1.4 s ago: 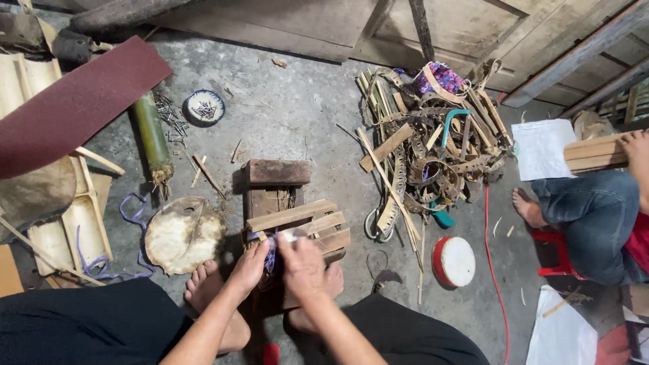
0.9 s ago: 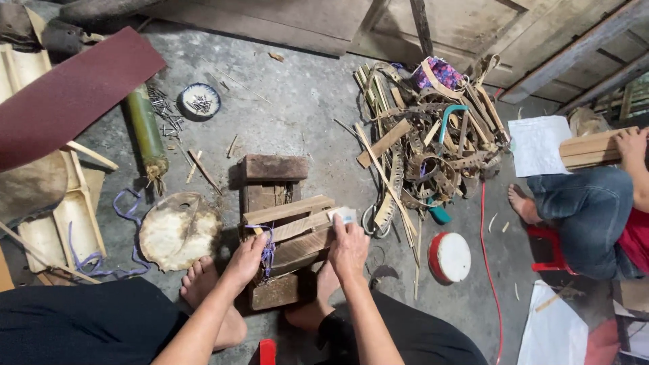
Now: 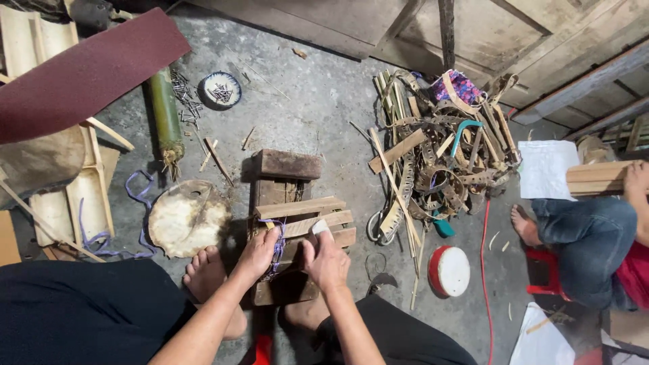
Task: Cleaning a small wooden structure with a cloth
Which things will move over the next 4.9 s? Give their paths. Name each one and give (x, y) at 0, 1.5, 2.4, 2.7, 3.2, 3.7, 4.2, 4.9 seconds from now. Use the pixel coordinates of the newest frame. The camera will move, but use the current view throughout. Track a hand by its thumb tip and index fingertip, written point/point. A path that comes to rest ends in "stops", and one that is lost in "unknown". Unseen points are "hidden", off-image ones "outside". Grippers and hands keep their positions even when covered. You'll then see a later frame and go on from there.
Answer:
small white and maroon sanding cloth: (319, 227) (375, 218) (355, 218) (321, 219) (352, 225) (366, 229) (354, 223) (348, 235)
left hand: (276, 226)/(280, 234) (287, 238)/(285, 250) (280, 237)/(279, 233) (276, 240)/(274, 235) (278, 242)/(283, 244) (289, 240)/(284, 236) (280, 240)/(280, 237) (287, 242)/(287, 237)
right hand: (302, 244)/(316, 240) (372, 229)/(369, 226) (350, 230)/(350, 226) (322, 242)/(317, 233) (335, 244)/(334, 238) (344, 250)/(347, 231) (340, 244)/(336, 240) (330, 254)/(330, 253)

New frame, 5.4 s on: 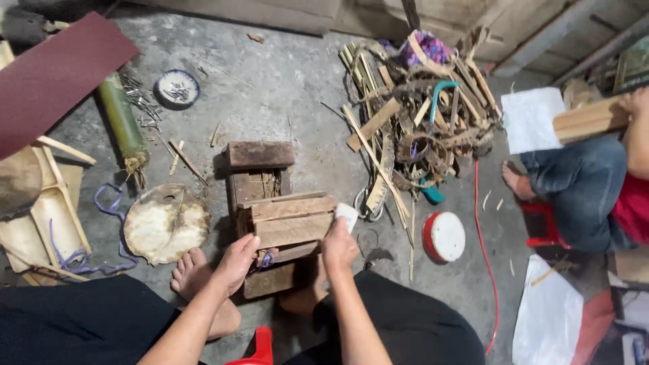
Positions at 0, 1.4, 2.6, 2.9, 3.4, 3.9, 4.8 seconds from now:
small white and maroon sanding cloth: (346, 215) (323, 208) (313, 215) (292, 213) (340, 215) (367, 222) (341, 223)
left hand: (257, 237)/(254, 234) (273, 258)/(266, 231) (278, 264)/(272, 244) (278, 264)/(265, 247) (277, 263)/(270, 246) (273, 261)/(267, 245) (261, 236)/(279, 234)
right hand: (328, 230)/(326, 230) (316, 226)/(311, 220) (304, 235)/(304, 229) (298, 236)/(295, 224) (327, 231)/(329, 225) (354, 233)/(357, 227) (321, 233)/(323, 235)

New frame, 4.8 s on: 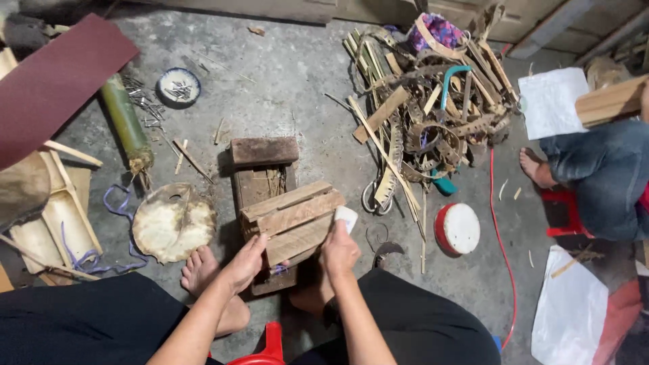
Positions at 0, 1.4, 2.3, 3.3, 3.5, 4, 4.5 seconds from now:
slatted wooden drum body: (292, 223) (289, 217) (288, 226) (288, 227) (294, 227) (295, 243) (295, 243)
small white and maroon sanding cloth: (346, 217) (351, 203) (345, 203) (341, 209) (266, 259) (270, 290) (334, 212)
left hand: (263, 233)/(282, 231) (264, 243)/(258, 222) (270, 257)/(269, 241) (256, 238)/(265, 236) (254, 233)/(258, 236) (266, 279)/(256, 276) (227, 260)/(228, 253)
right hand: (325, 229)/(327, 230) (347, 218)/(348, 216) (330, 218)/(330, 211) (324, 223)/(325, 210) (271, 268)/(274, 254) (289, 279)/(282, 272) (329, 221)/(335, 214)

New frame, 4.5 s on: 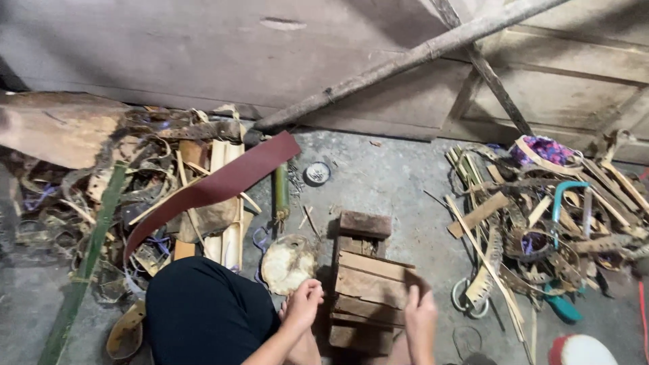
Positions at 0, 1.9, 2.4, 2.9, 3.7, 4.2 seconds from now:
slatted wooden drum body: (372, 288) (372, 288) (359, 275) (363, 275) (371, 283) (370, 280)
small white and maroon sanding cloth: (416, 283) hidden (402, 269) (402, 272) (367, 275) (401, 288)
left hand: (320, 288)/(322, 286) (318, 259)/(304, 249) (337, 288)/(334, 275) (335, 284)/(340, 277) (327, 281)/(334, 277) (331, 280)/(340, 279)

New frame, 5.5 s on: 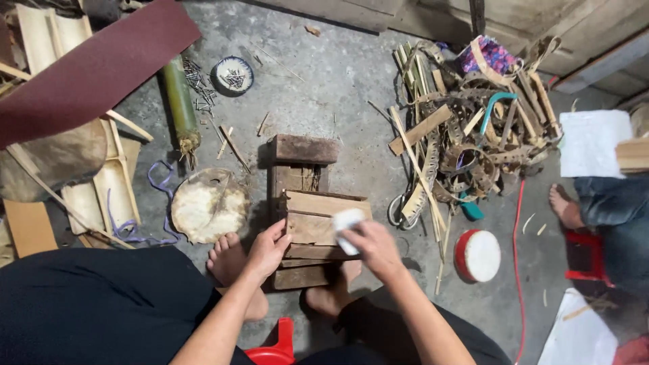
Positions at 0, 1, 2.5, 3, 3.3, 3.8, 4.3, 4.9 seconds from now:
slatted wooden drum body: (320, 225) (323, 228) (335, 224) (335, 224) (335, 224) (335, 224) (327, 225) (327, 224)
small white and maroon sanding cloth: (348, 227) (327, 232) (327, 255) (323, 264) (329, 251) (325, 243) (340, 230) (330, 231)
left hand: (293, 235)/(289, 215) (281, 231)/(279, 218) (323, 268)/(326, 259) (310, 256)/(310, 251) (307, 256)/(307, 252) (312, 252)/(311, 247) (284, 235)/(289, 228) (287, 235)/(284, 225)
right hand: (354, 235)/(339, 230) (325, 250)/(321, 241) (331, 274)/(334, 242) (330, 270)/(325, 260) (333, 254)/(331, 245) (338, 258)/(338, 233) (334, 239)/(327, 223) (325, 249)/(331, 229)

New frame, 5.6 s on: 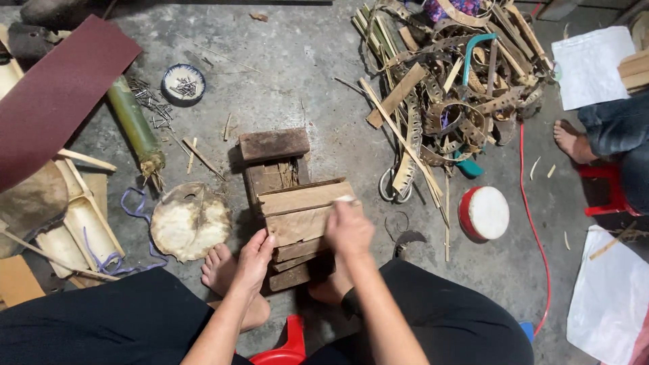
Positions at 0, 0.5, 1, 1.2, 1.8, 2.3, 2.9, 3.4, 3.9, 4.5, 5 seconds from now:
small white and maroon sanding cloth: (344, 202) (291, 216) (287, 225) (349, 202) (295, 224) (367, 204) (367, 198) (349, 194) (333, 203) (364, 201) (279, 222)
left hand: (271, 236)/(268, 227) (273, 235)/(273, 224) (271, 235)/(271, 224) (273, 235)/(271, 224) (270, 236)/(270, 226) (276, 234)/(271, 220) (277, 253)/(273, 243) (271, 242)/(275, 233) (273, 247)/(278, 238) (275, 243)/(281, 237) (278, 246)/(284, 243)
right hand: (329, 212)/(336, 215) (301, 225)/(303, 227) (290, 240)/(292, 244) (337, 213)/(339, 211) (301, 234)/(305, 238) (378, 204)/(374, 209) (370, 204)/(367, 214) (337, 208)/(337, 208) (329, 213)/(327, 217) (367, 201)/(369, 202) (288, 238)/(287, 235)

